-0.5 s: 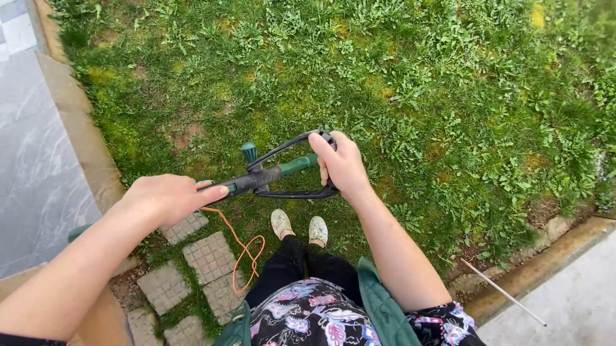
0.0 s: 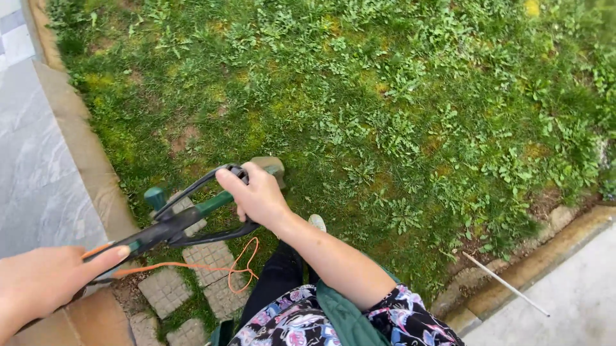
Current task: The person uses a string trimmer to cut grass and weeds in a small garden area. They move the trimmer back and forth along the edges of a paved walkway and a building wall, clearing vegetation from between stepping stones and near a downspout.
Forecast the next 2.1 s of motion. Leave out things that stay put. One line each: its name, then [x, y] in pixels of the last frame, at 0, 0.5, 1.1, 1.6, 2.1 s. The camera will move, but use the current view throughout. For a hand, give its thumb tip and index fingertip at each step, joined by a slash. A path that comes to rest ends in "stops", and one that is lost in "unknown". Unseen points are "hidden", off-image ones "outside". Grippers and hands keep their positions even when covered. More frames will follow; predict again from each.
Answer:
green and black string trimmer: [188, 217] [274, 210] [290, 232] [252, 284] [276, 317]
orange power cord: [231, 269] [277, 272] [271, 291] [248, 334] outside
left hand: [74, 275]/[124, 249] [187, 221]/[213, 212] [237, 215]/[184, 219] unknown
right hand: [220, 173]/[235, 189] [330, 187]/[334, 203] [341, 225]/[337, 233] [277, 267]/[271, 255] outside

